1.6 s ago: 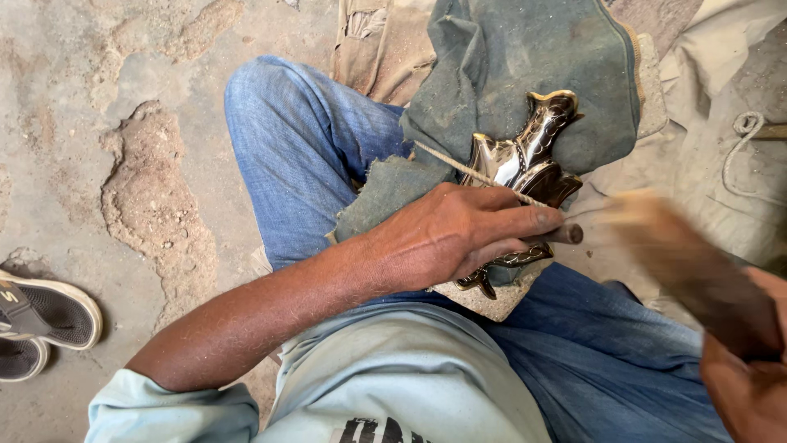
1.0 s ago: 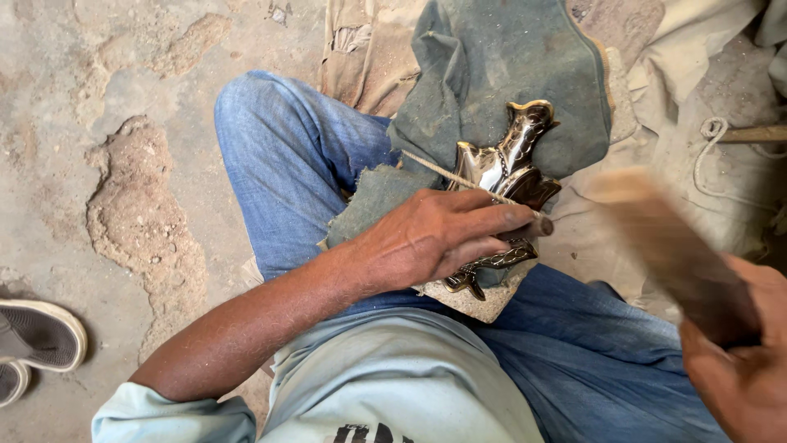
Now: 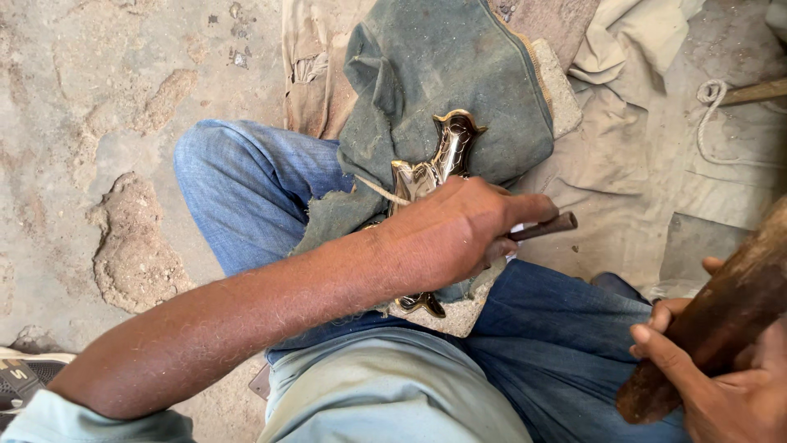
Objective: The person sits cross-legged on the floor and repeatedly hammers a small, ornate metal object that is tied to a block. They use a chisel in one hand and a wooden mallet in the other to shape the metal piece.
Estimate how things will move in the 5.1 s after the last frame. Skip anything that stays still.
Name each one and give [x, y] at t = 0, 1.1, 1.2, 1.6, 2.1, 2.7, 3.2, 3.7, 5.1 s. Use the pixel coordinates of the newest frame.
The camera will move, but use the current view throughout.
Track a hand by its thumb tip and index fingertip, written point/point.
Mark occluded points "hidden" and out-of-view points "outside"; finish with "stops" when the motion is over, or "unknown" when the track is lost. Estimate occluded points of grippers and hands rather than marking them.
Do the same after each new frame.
wooden mallet: [719, 314] [741, 338] [741, 310] [748, 372] [695, 339] [725, 354] [675, 357] [627, 342] [689, 413]
metal chisel: [539, 229] [538, 238] [539, 247] [537, 252] [537, 259] [528, 262] [525, 268] stops
left hand: [518, 254]/[552, 212] [515, 257]/[557, 219] [524, 267]/[576, 230] [515, 277]/[578, 238] [510, 281]/[569, 243] [505, 281]/[564, 244] [494, 283]/[551, 251] [501, 280]/[560, 255] [499, 262]/[554, 259]
right hand: [647, 336]/[705, 274] [657, 348]/[686, 330] [649, 357]/[684, 332] [668, 361]/[701, 341] [607, 399]/[641, 375] [626, 382]/[662, 373] [603, 382]/[636, 374] [594, 380]/[624, 369] [591, 390]/[613, 398]

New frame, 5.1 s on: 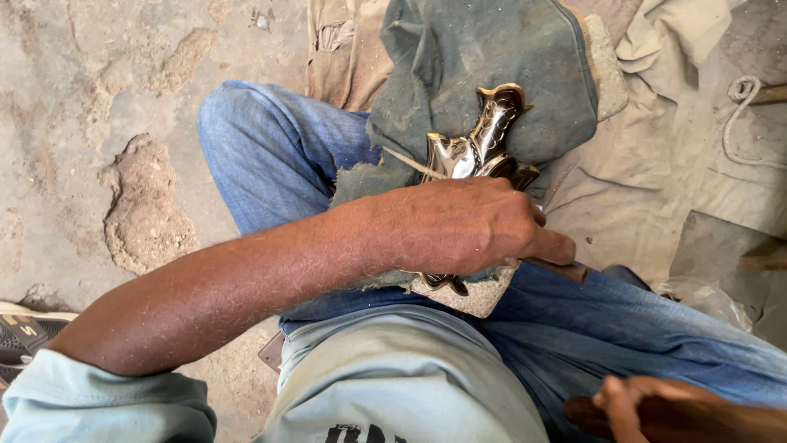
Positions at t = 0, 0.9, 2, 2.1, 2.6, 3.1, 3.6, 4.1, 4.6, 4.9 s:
wooden mallet: [689, 416] [690, 388] [664, 435] [607, 353] [674, 439] [612, 345] [702, 438] [709, 377] [659, 336] [720, 367]
metal chisel: [556, 267] [547, 277] [538, 283] [533, 291] [525, 280] [507, 285] [510, 287] [504, 284] [423, 162] [439, 208]
left hand: [527, 255]/[586, 256] [518, 259]/[567, 259] [514, 274]/[553, 269] [499, 271]/[554, 271] [492, 278]/[540, 274] [477, 280]/[527, 269] [477, 283]/[529, 275] [477, 287]/[522, 269] [426, 211]/[433, 165] [443, 245]/[444, 200]
right hand: [592, 388]/[612, 397] [614, 391]/[625, 367] [602, 385]/[619, 380] [596, 387]/[614, 382] [596, 391]/[610, 391] [612, 383]/[625, 385] [623, 398]/[633, 402] [609, 389]/[637, 379] [584, 365]/[605, 347] [667, 361]/[710, 310]

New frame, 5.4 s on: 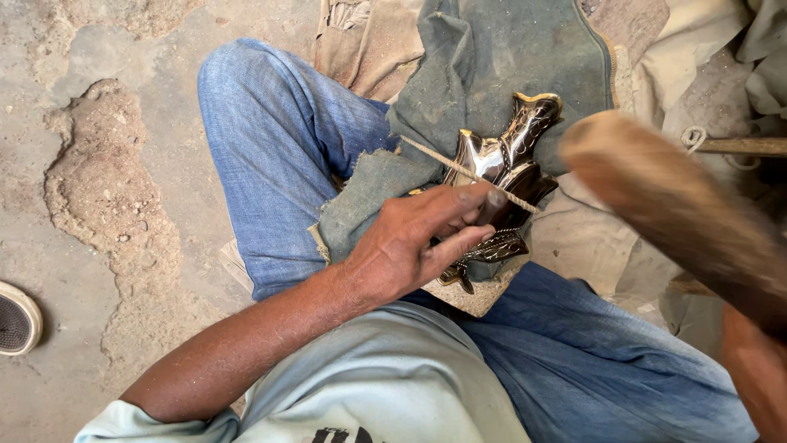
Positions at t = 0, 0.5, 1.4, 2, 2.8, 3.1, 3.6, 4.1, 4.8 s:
wooden mallet: [689, 221] [692, 227] [769, 222] [715, 294] [609, 389] [605, 416] [556, 371] [601, 384] [561, 367]
metal chisel: [487, 203] [491, 211] [486, 230] [447, 169] [579, 284] [577, 306] [572, 295] [586, 288] [565, 286]
left hand: [487, 240]/[494, 195] [487, 245]/[491, 207] [481, 253]/[492, 222] [465, 201]/[453, 184] [546, 294]/[607, 277] [551, 300]/[604, 303] [536, 295]/[599, 288] [561, 302]/[638, 294] [531, 285]/[585, 283]
right hand: [690, 330]/[715, 281] [715, 312]/[710, 257] [691, 303]/[720, 256] [625, 302]/[658, 283] [525, 394]/[561, 381] [520, 405]/[552, 387] [524, 401]/[553, 386] [521, 405]/[542, 390] [544, 395]/[561, 390]

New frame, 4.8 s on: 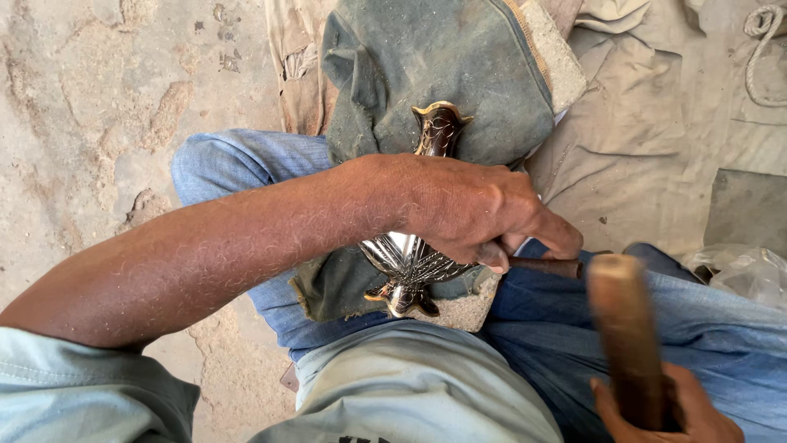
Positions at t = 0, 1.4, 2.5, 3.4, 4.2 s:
wooden mallet: [630, 342] [695, 370] [618, 321] [685, 330] [677, 365]
metal chisel: [539, 266] [549, 246] [540, 258] [542, 261] [534, 270]
left hand: [497, 275]/[566, 255] [516, 257]/[564, 233] [490, 250]/[551, 241] [483, 257]/[541, 243] [482, 264]/[535, 249]
right hand: [613, 380]/[636, 370] [593, 375]/[616, 392] [582, 368]/[628, 346] [582, 361]/[614, 354] [580, 367]/[612, 360]

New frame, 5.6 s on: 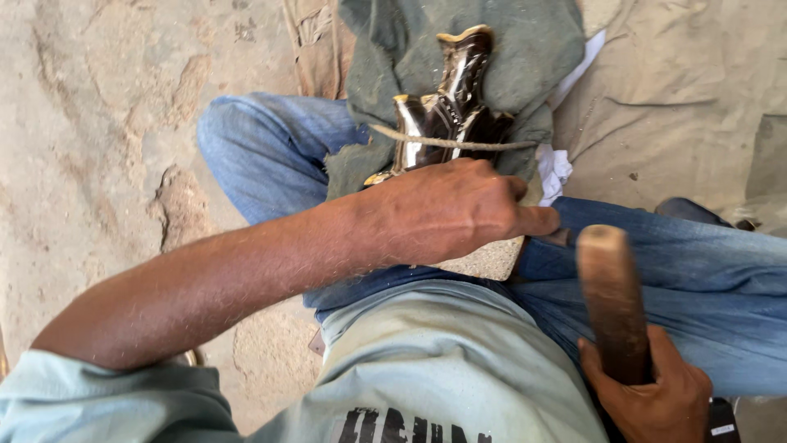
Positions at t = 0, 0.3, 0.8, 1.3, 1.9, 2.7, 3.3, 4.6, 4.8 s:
wooden mallet: [614, 308] [700, 343] [708, 396] [707, 407] [703, 318] [626, 294] [595, 300] [676, 219] [704, 108]
metal chisel: [553, 237] [552, 249] [548, 261] [541, 262] [545, 236] [530, 226] [520, 237] [377, 61] outside
left hand: [516, 221]/[569, 223] [512, 227]/[561, 234] [511, 234]/[557, 242] [505, 235]/[550, 239] [499, 250]/[539, 230] [484, 215]/[538, 204] [487, 220]/[536, 214] [406, 92]/[387, 80] [361, 13]/outside
right hand: [585, 359]/[620, 348] [597, 354]/[628, 338] [599, 348]/[626, 358] [580, 365]/[577, 357] [600, 348]/[632, 334] [586, 340]/[634, 322] [590, 343]/[620, 331] [603, 262]/[626, 233] [603, 187]/[627, 147]

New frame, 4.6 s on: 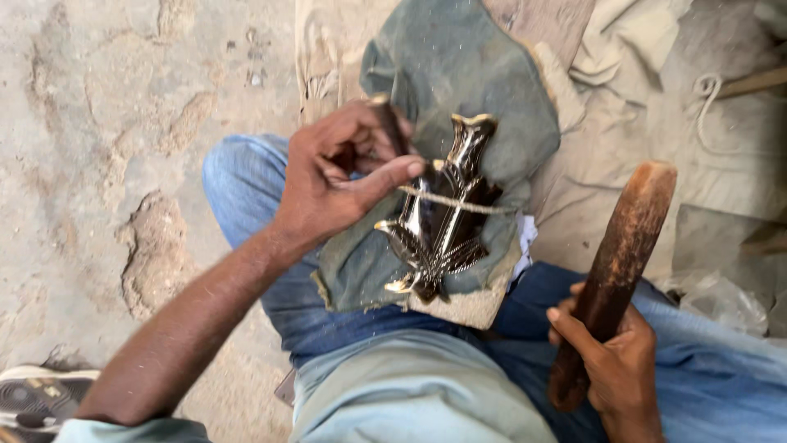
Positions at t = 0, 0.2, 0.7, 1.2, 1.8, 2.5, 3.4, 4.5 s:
wooden mallet: [612, 283] [631, 199] [608, 146] [623, 142] [525, 88] [572, 75] [577, 99] [587, 136]
metal chisel: [393, 135] [355, 76] [418, 34] outside [360, 311] [437, 371] [474, 383] [419, 156]
ornate black and gold metal vase: [445, 212] [445, 212] [445, 212] [445, 212] [445, 212] [478, 182] [484, 182] [490, 186]
gray-green cloth: [449, 103] [449, 103] [458, 66] [478, 94] [435, 91] [427, 108] [454, 108] [448, 97]
thin tie rope: [453, 203] [453, 203] [453, 203] [453, 203] [453, 203] [453, 203] [453, 203] [482, 193]
left hand: [414, 162]/[399, 151] [378, 93]/[368, 74] [428, 44]/[430, 42] outside [384, 293]/[388, 269] [454, 363]/[460, 348] [476, 360]/[501, 340] [450, 173]/[449, 157]
right hand: [557, 315]/[574, 291] [558, 252]/[576, 221] [549, 185]/[566, 148] [576, 156]/[607, 117] [478, 161]/[498, 118] [516, 145]/[540, 94] [523, 146]/[543, 110] [544, 164]/[556, 141]

